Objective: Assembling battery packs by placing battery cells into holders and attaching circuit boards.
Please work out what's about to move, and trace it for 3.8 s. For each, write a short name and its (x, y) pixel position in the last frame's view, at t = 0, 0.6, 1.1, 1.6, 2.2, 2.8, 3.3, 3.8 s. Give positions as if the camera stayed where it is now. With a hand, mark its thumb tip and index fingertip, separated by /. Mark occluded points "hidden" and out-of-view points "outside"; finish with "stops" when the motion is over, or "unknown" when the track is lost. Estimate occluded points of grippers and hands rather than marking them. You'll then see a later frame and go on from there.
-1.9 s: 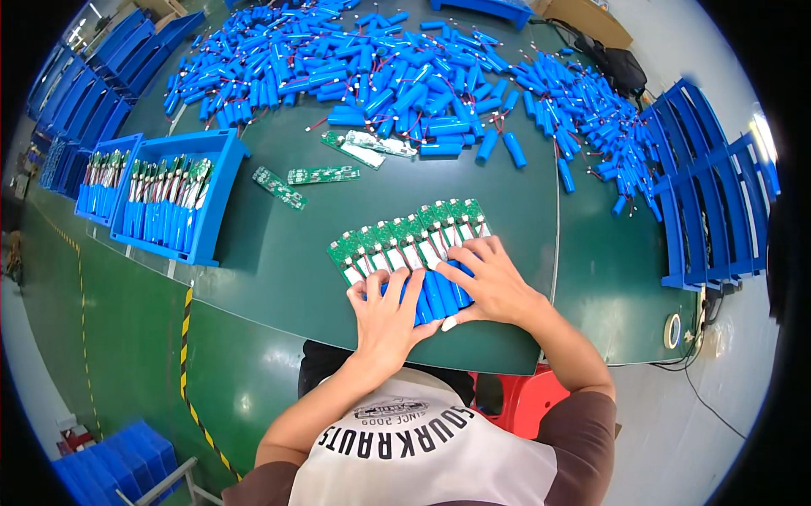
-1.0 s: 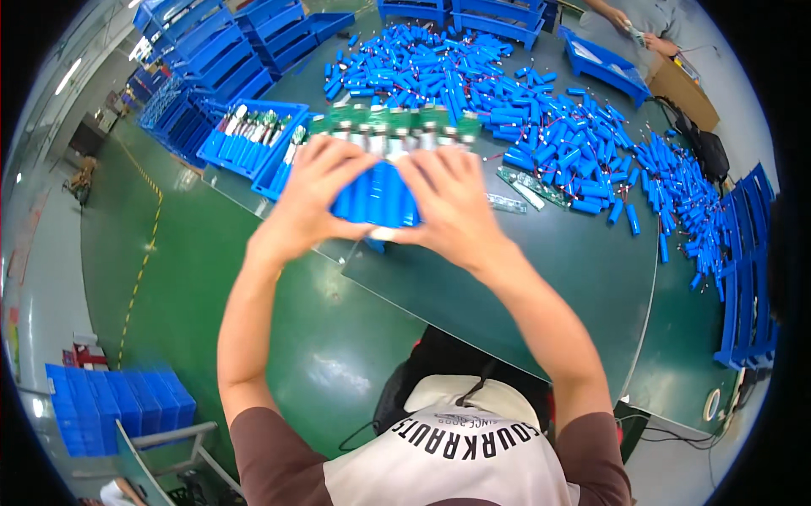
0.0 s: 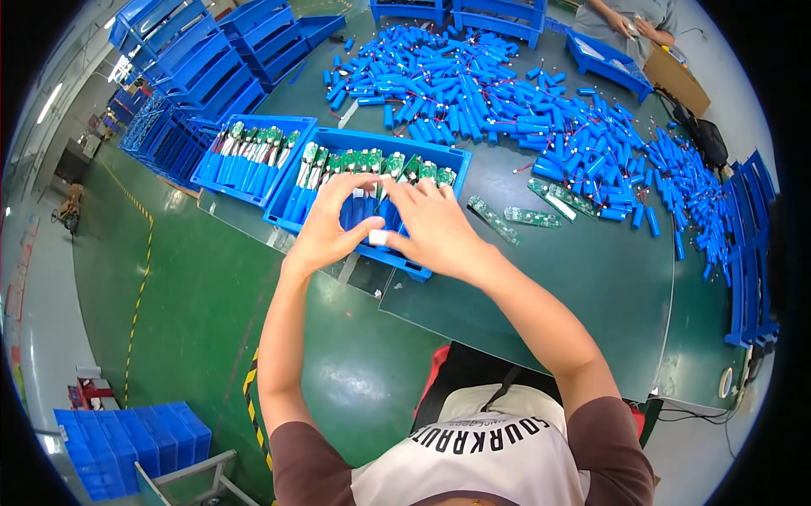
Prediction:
blue battery cell with wire: (653, 221) (653, 221) (653, 221) (653, 221) (644, 218) (619, 311) stops
blue battery cell with wire: (637, 216) (637, 216) (637, 216) (637, 216) (637, 216) (637, 216) (647, 253) (627, 295)
green circuit board: (533, 218) (533, 218) (533, 218) (533, 218) (562, 224) (586, 239) stops
green circuit board: (494, 220) (494, 220) (494, 220) (494, 220) (521, 211) (552, 244) stops
left hand: (380, 229)/(377, 193) (381, 230)/(390, 207) (360, 218)/(334, 181) (312, 269)/(299, 243) (540, 243)/(547, 208) (602, 315)/(620, 297) (600, 308)/(611, 297) (599, 310)/(621, 293)
right hand: (383, 231)/(391, 177) (409, 194)/(396, 165) (384, 251)/(381, 199) (516, 250)/(524, 207) (643, 230)/(652, 212) (634, 290)/(630, 280) (638, 266)/(643, 255) (601, 227)/(611, 217)

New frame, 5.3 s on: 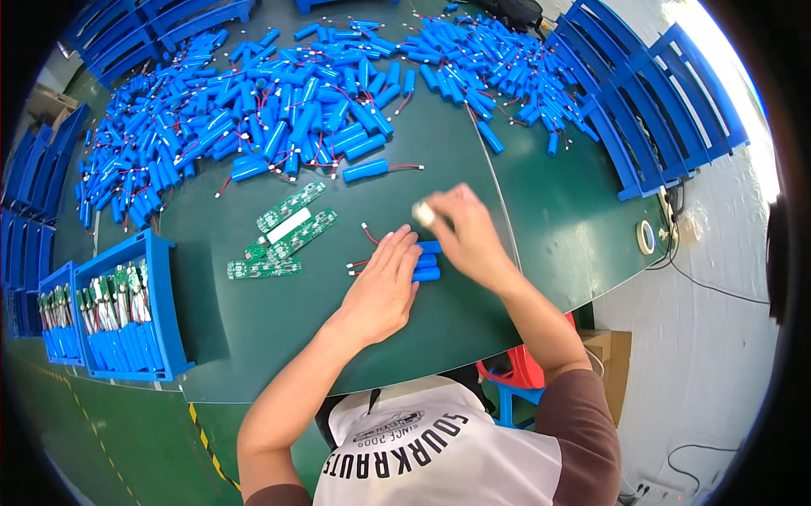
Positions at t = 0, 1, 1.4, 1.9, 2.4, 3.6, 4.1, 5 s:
blue battery cell with wire: (423, 275) (415, 273) (396, 282) (459, 260) (456, 281) (435, 297) (452, 313) (439, 315)
blue battery cell with wire: (424, 261) (410, 260) (393, 268) (455, 247) (465, 245) stops
blue battery cell with wire: (427, 247) (407, 246) (391, 254) (453, 232) (463, 230) stops
blue battery cell with wire: (365, 170) (409, 232) (391, 241) (455, 221) stops
green circuit board: (290, 206) (290, 206) (290, 206) (290, 206) (290, 206) (322, 207) (373, 322) (371, 322)
green circuit board: (264, 268) (264, 268) (264, 268) (315, 280) (305, 296) stops
left hand: (413, 282)/(419, 249) (407, 281)/(373, 217) (399, 287)/(376, 223) (322, 267)/(318, 231) (388, 286)/(385, 279) (300, 242)/(298, 230) (365, 337)/(365, 320) (366, 340)/(371, 325)
right hand: (420, 214)/(419, 201) (443, 231)/(412, 207) (405, 265)/(394, 229) (459, 236)/(454, 211) (402, 300)/(400, 284) (422, 275)/(420, 267) (395, 318)/(389, 308) (389, 323)/(384, 313)

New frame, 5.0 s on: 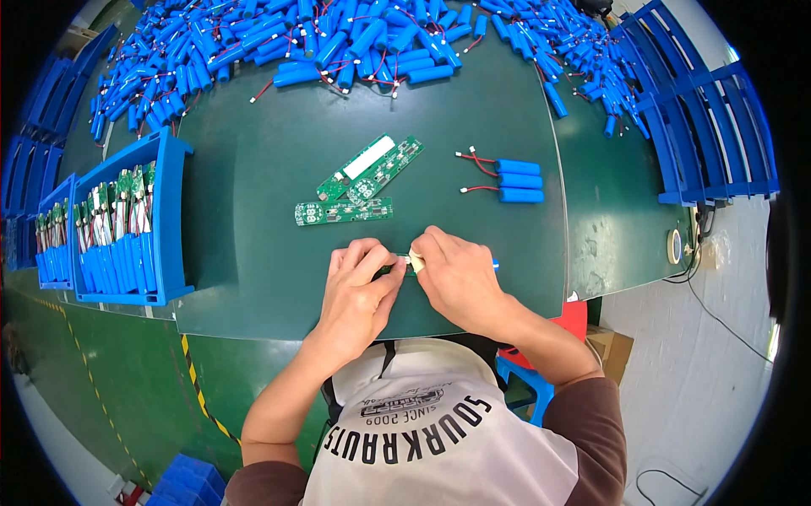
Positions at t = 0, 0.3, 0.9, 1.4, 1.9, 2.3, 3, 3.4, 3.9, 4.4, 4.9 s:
blue battery cell with wire: (492, 264) (475, 273) stops
blue battery cell with wire: (521, 195) (521, 195) (507, 206) (454, 232) hidden hidden (499, 264) (481, 259) stops
blue battery cell with wire: (521, 181) (521, 181) (521, 181) (521, 181) (521, 181) (521, 181) (521, 181) (510, 184) (496, 188) (470, 205) (483, 225)
green circuit board: (403, 263) (424, 272) stops
green circuit board: (385, 170) (385, 170) (431, 228) (435, 244) (411, 249) (409, 247) (409, 248) (420, 250) stops
green circuit board: (343, 213) (343, 213) (343, 213) (343, 213) (343, 213) (343, 213) (343, 213) (357, 210) (424, 223) (436, 226) (398, 226)
left hand: (395, 283)/(404, 266) (390, 252)/(387, 241) (384, 221)/(392, 218) (427, 218)/(427, 207) (392, 268)/(397, 243) (394, 269)/(400, 244) (398, 267)/(401, 241) (353, 238)/(354, 207) (393, 214)/(398, 203) (419, 196)/(419, 186) (387, 252)/(390, 227)
right hand: (423, 267)/(421, 255) (476, 221)/(472, 199) (479, 188)/(477, 180) (443, 217)/(442, 202) (429, 240)/(431, 234) (426, 238)/(427, 232) (422, 244)/(426, 236) (483, 169)/(488, 162) (472, 177)/(467, 173) (441, 197)/(438, 194) (422, 222)/(426, 219)

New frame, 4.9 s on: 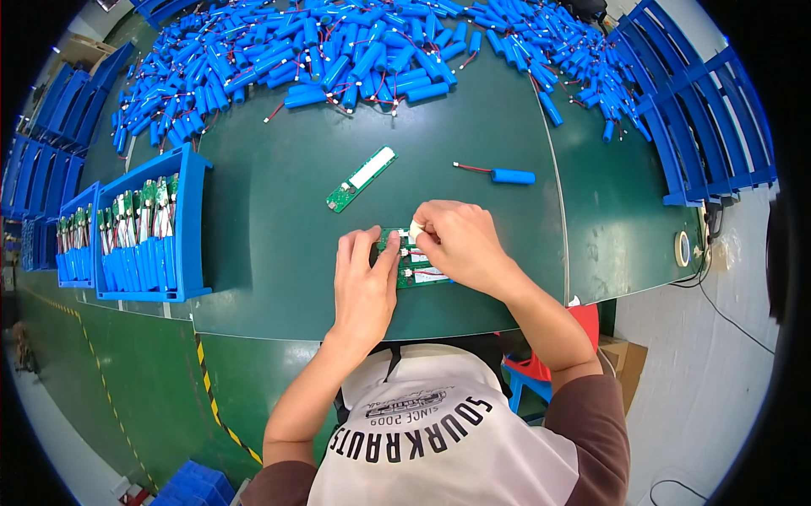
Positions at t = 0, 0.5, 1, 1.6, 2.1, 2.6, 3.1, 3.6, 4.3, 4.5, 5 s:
blue battery cell with wire: (470, 276) (470, 276) (470, 276) (470, 276) (470, 276) (470, 276) (470, 276) (470, 276) (481, 285) (443, 292) (302, 299)
blue battery cell with wire: (474, 262) (474, 262) (474, 262) (474, 262) (474, 262) (474, 262) hidden hidden (477, 271) (440, 276) (302, 283)
blue battery cell with wire: (481, 233) (494, 251) (496, 260) (462, 236) (462, 236) hidden hidden hidden hidden (452, 249) (327, 254)
blue battery cell with wire: (513, 177) (513, 177) (513, 177) (484, 185) (463, 209) hidden hidden hidden hidden hidden (427, 236)
green circuit board: (424, 276) (424, 276) (424, 276) (424, 276) (424, 276) (424, 276) (424, 276) (424, 276) (396, 279) (374, 234) (353, 219)
green circuit board: (416, 256) (416, 256) (416, 256) (416, 256) (416, 256) (416, 256) (416, 256) (416, 256) (392, 258) (382, 218) (368, 204)
green circuit board: (403, 237) (407, 242) (405, 242) (417, 241) (417, 241) (417, 241) (417, 241) (417, 241) (392, 235) (394, 196) (385, 184)
green circuit board: (362, 178) (362, 178) (362, 178) (421, 218) (419, 220) (403, 221) (407, 223) (403, 225) (392, 220) (400, 188) (394, 178)
left hand: (392, 260)/(394, 237) (400, 264)/(399, 237) (400, 261)/(399, 237) (390, 222)/(402, 199) (397, 202)/(398, 183) (386, 241)/(392, 215) (394, 243)/(400, 217) (392, 244)/(398, 219) (454, 273)/(429, 218) (458, 274)/(437, 193) (445, 248)/(411, 202)
right hand: (424, 232)/(428, 229) (428, 238)/(428, 233) (423, 236)/(416, 223) (460, 183)/(457, 179) (435, 206)/(432, 200) (423, 215)/(427, 209) (421, 213)/(420, 207) (420, 221)/(420, 215) (459, 223)/(439, 195) (448, 224)/(438, 192) (435, 224)/(426, 182)

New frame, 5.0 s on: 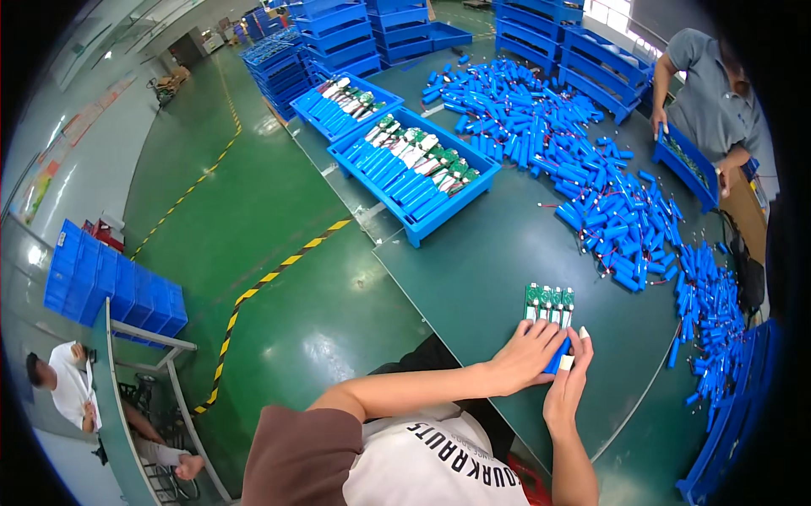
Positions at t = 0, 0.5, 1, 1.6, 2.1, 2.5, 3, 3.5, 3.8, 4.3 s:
blue tray of battery assemblies: (413, 172) (413, 172) (413, 172) (413, 172) (420, 175) (424, 173) (425, 186) (439, 212) (445, 210) (441, 183)
blue battery cell with wire: (492, 316) (425, 216) (358, 129) hidden hidden hidden hidden hidden hidden hidden
blue battery cell with wire: (502, 311) (436, 216) (367, 132) hidden hidden hidden hidden hidden hidden hidden
blue battery cell with wire: (510, 307) (443, 215) (375, 136) hidden hidden hidden hidden hidden hidden hidden
blue battery cell with wire: (558, 357) (557, 362) (382, 133) hidden hidden hidden hidden hidden hidden hidden
green circuit board: (531, 307) (539, 304) (362, 92) hidden hidden hidden hidden hidden hidden hidden
green circuit board: (545, 309) (552, 306) (375, 92) hidden hidden hidden hidden hidden hidden hidden
green circuit board: (556, 310) (562, 309) (387, 99) hidden hidden hidden hidden hidden hidden hidden
green circuit board: (568, 311) (570, 314) (398, 102) hidden hidden hidden hidden hidden hidden hidden
left hand: (549, 379)/(564, 332) (545, 382)/(567, 337) (372, 169)/(391, 119) (383, 153)/(387, 124) (398, 156)/(403, 135) (362, 147)/(357, 155) (365, 162)/(360, 175) (398, 278)/(401, 299) (481, 283)/(502, 285) (339, 237)/(375, 235)
right hand: (568, 355)/(582, 329) (593, 353)/(601, 329) (595, 358)/(604, 343) (580, 319)/(588, 307) (484, 209)/(499, 199) (511, 203)/(502, 204) (520, 221)/(519, 211) (484, 136)/(485, 139) (433, 143)/(432, 139) (545, 250)/(540, 253)

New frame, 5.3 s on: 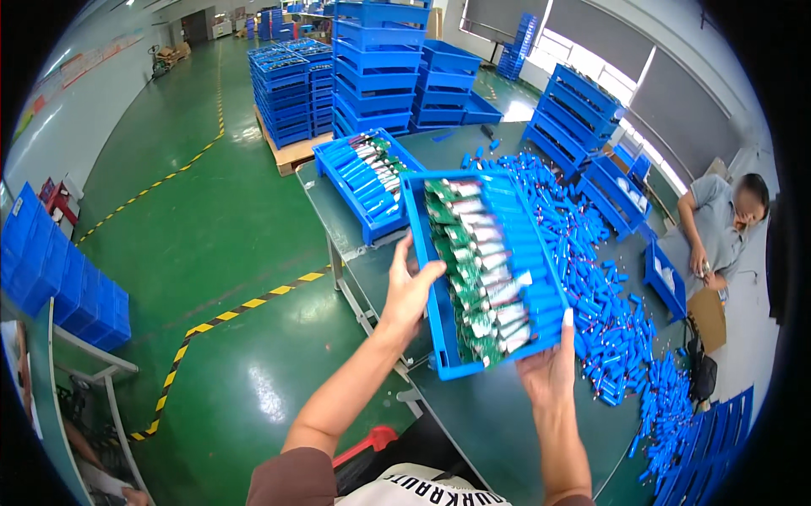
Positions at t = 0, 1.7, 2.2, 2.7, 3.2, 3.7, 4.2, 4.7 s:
blue tray of battery assemblies: (485, 268) (391, 159) stops
blue tray of loose circuit boards: hidden hidden hidden hidden hidden (645, 437) (603, 408) (608, 341)
left hand: (443, 264)/(420, 230) (332, 161)/(333, 156) (254, 181)/(251, 179) (411, 220)/(412, 196) (568, 368)/(589, 315) (600, 365)/(605, 330) (534, 393)/(553, 377) (544, 405)/(586, 382)
right hand: (569, 311)/(535, 298) (535, 326)/(529, 327) unknown

